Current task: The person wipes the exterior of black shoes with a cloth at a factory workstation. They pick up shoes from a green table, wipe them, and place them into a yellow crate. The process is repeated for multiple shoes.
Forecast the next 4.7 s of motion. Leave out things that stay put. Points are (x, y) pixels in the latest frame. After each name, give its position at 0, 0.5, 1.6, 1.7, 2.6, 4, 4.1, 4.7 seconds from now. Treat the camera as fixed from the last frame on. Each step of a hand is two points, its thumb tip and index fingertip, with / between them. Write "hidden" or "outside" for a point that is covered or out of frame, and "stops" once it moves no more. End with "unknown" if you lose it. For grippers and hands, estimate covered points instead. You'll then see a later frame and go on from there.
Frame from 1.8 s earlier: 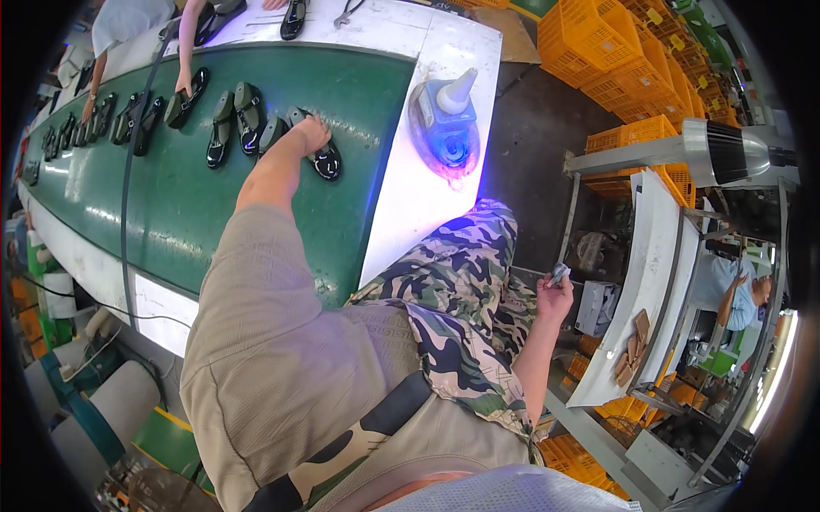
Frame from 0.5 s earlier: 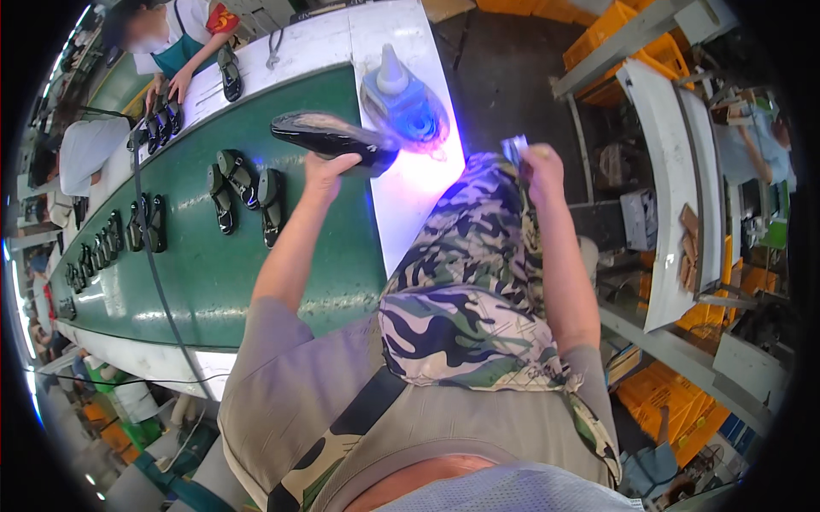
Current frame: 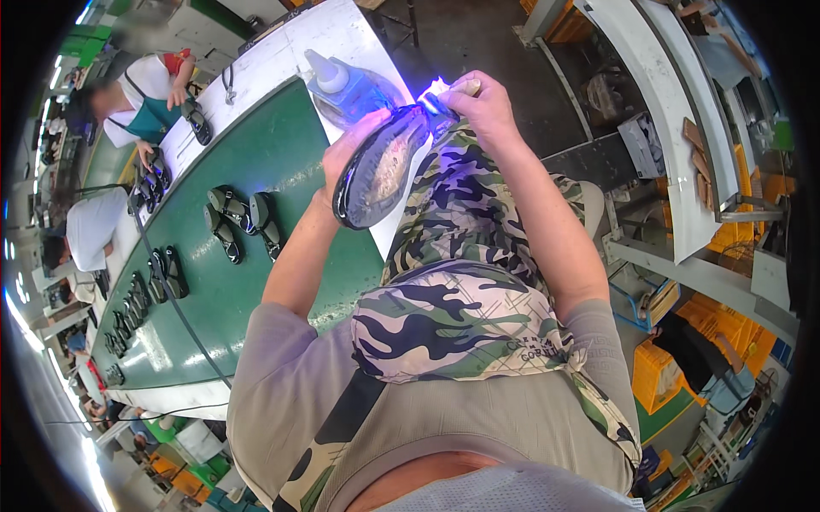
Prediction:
glossy black shoe: (382, 166) (420, 154) (420, 144) (420, 144) (434, 158) (459, 121) (459, 107) (581, 5)
small cloth-wrapped wiping brush: (439, 96) (467, 100) (455, 93) (454, 98) (484, 158) (547, 147) (552, 145) (554, 145)
left hand: (398, 160)/(384, 117) (431, 147)/(432, 106) (418, 179)/(441, 144) (419, 176)/(441, 143) (436, 142)/(448, 138) (461, 107)/(472, 97) (471, 103)/(478, 89) (610, 24)/outside
right hand: (442, 97)/(450, 92) (470, 103)/(479, 98) (464, 99)/(479, 93) (463, 105)/(478, 99) (491, 167)/(508, 160) (550, 151)/(556, 153) (558, 152)/(562, 154) (563, 143)/(561, 148)

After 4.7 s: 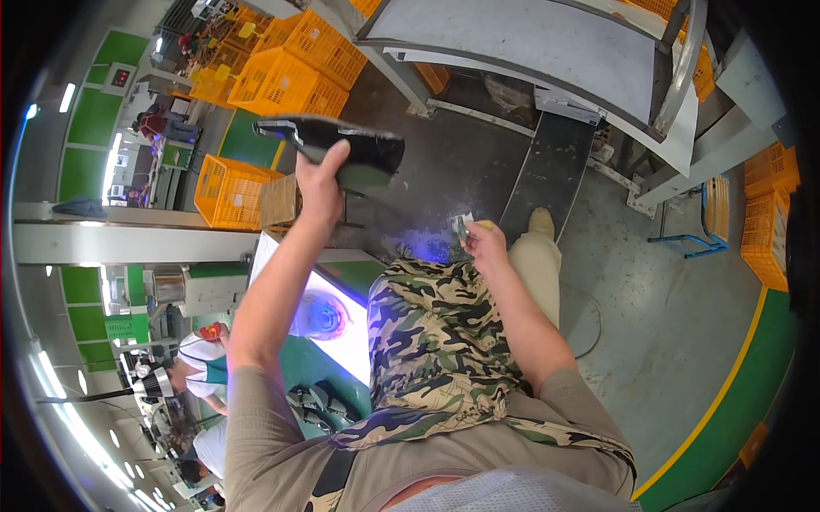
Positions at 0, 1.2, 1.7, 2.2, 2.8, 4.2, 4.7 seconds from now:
glossy black shoe: (333, 146) hidden (465, 28) stops
glossy black shoe: hidden hidden (326, 405) (336, 404) (368, 419) (309, 391) (326, 362)
small cloth-wrapped wiping brush: (463, 228) (454, 225) (481, 219) (481, 214) (429, 231) (330, 333) (306, 323)
left hand: (346, 145)/(329, 128) (418, 190)/(408, 162) (360, 415)/(349, 404) (358, 390)/(346, 389) (391, 415)/(381, 420) (336, 355)/(317, 342) (359, 376)/(346, 345)
right hand: (467, 219)/(471, 223) (459, 218)/(464, 219) (486, 211)/(484, 214) (484, 208)/(483, 209) (429, 223)/(433, 224) (331, 333)/(334, 323) (310, 325)/(313, 314)

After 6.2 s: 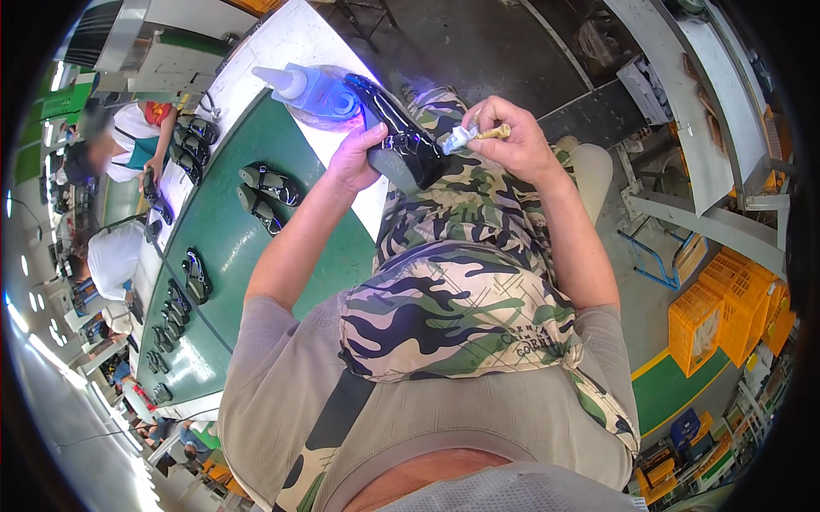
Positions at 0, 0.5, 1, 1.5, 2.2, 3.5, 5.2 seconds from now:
glossy black shoe: (395, 133) (398, 122) (429, 65) hidden hidden hidden hidden
glossy black shoe: (270, 184) (270, 184) (270, 184) (270, 184) hidden (276, 193) (290, 253)
small cloth-wrapped wiping brush: (463, 137) (481, 120) (511, 91) (541, 109) (545, 105) (371, 90) (372, 99)
left hand: (384, 126)/(394, 113) (380, 118)/(390, 98) (439, 90)/(421, 52) unknown
right hand: (471, 144)/(491, 135) (488, 122)/(498, 121) (520, 98)/(529, 99) (548, 107)/(551, 111) (553, 103)/(552, 107) (375, 89)/(381, 83) (371, 91)/(381, 88)

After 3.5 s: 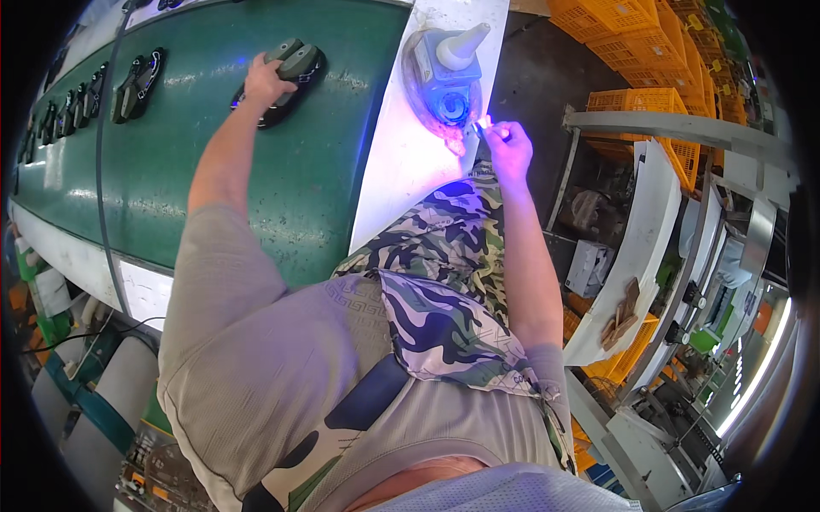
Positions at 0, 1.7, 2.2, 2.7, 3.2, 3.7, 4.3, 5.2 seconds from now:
glossy black shoe: (290, 84) (247, 154) (412, 132) (516, 232) (515, 242) (523, 215) (531, 248) (540, 235)
small cloth-wrapped wiping brush: (484, 127) (465, 122) (501, 130) (539, 145) (532, 166) (564, 201) (586, 193) (533, 212)
left hand: (291, 88)/(281, 63) (249, 140)/(249, 142) (400, 133)/(404, 109) (482, 174)/(503, 154) (478, 174)/(510, 158) (468, 177)/(507, 153) (466, 240)/(495, 203) (513, 191)/(514, 172)
right hand: (488, 130)/(495, 132) (474, 118)/(479, 123) (510, 133)/(513, 136) (542, 153)/(550, 149) (538, 176)/(545, 170) (568, 210)/(573, 207) (587, 202)/(594, 206) (532, 222)/(542, 222)

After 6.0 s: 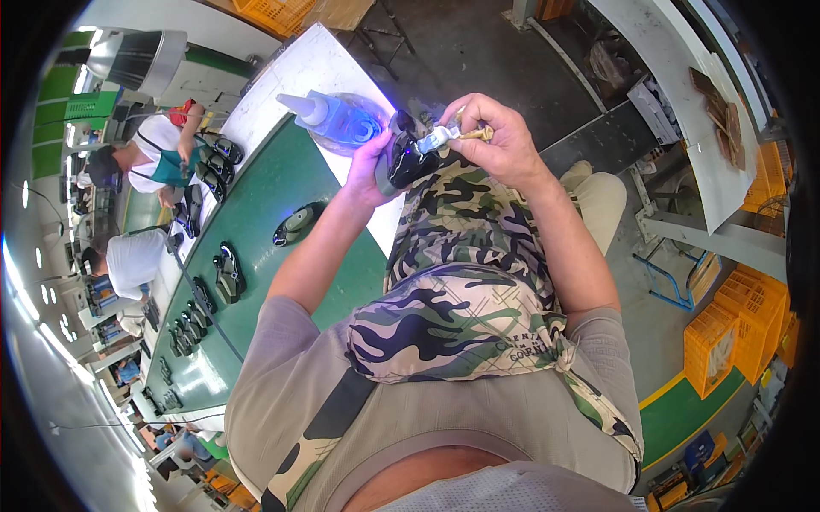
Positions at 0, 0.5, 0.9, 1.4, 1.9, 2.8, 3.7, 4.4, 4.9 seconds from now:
glossy black shoe: (405, 155) (429, 135) (458, 106) hidden hidden hidden hidden hidden hidden
glossy black shoe: (297, 224) (297, 224) (297, 224) (297, 224) (297, 224) (297, 224) (289, 203) (354, 194) (383, 172)
small cloth-wrapped wiping brush: (441, 137) (486, 118) (541, 97) (543, 127) (542, 122) (563, 137) (474, 90) (377, 112) (388, 119)
left hand: (386, 124)/(415, 127) (414, 114)/(444, 117) (440, 83)/(478, 83) unknown
right hand: (456, 142)/(470, 137) (503, 126)/(518, 124) (546, 107)/(560, 109) (545, 130)/(553, 135) (542, 127)/(549, 129) (569, 132)/(566, 135) (476, 89)/(484, 89) (381, 115)/(391, 106) (395, 121)/(401, 110)

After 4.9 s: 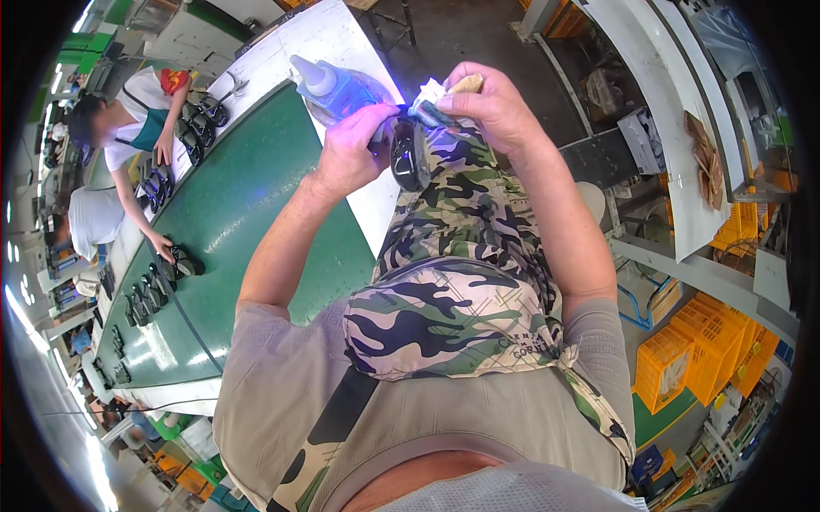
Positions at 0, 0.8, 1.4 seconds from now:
small cloth-wrapped wiping brush: (433, 100) (460, 70) (436, 112)
left hand: (396, 143)/(397, 108) (407, 203)/(420, 148) (401, 154)/(420, 135)
right hand: (441, 103)/(447, 94) (467, 80)/(484, 75) (444, 119)/(460, 113)

